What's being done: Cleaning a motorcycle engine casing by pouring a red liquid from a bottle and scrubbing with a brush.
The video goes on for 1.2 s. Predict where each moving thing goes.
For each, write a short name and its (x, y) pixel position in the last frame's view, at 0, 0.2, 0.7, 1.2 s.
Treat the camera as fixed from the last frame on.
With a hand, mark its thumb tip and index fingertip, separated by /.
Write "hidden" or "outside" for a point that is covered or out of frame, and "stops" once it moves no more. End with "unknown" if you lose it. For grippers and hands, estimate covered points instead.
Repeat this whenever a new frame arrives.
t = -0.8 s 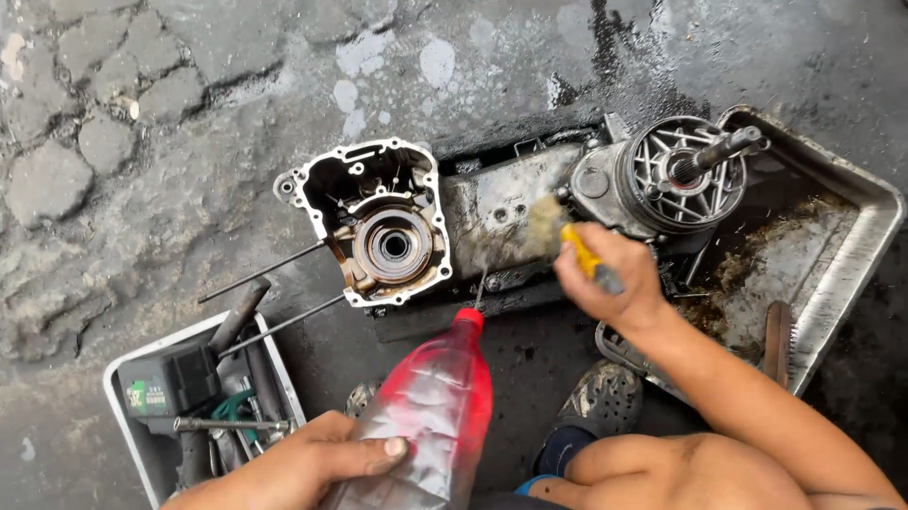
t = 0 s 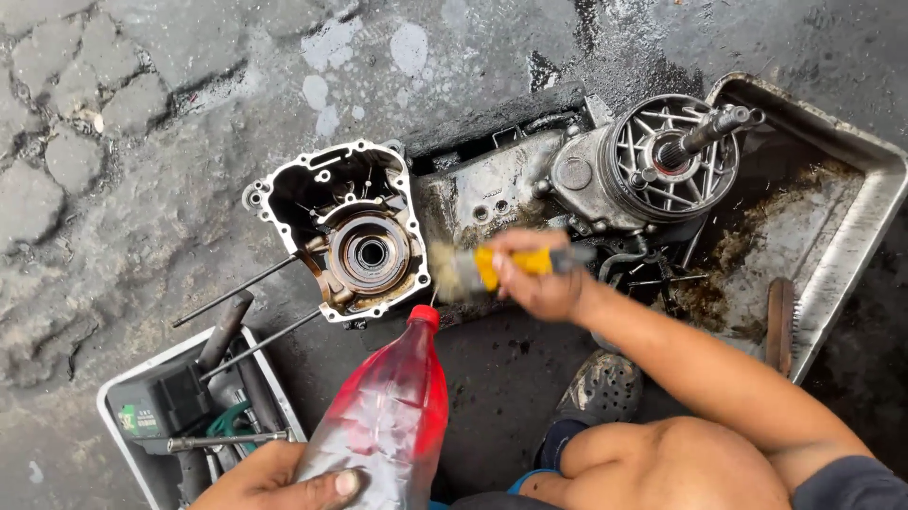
plastic bottle of red liquid: (391, 424) (388, 420) (399, 388) (415, 403)
yellow-handled paintbrush: (504, 265) (468, 194) (508, 119) (497, 189)
right hand: (490, 257)/(476, 249) (459, 193)/(454, 203) (498, 117)/(510, 137) (504, 174)/(511, 195)

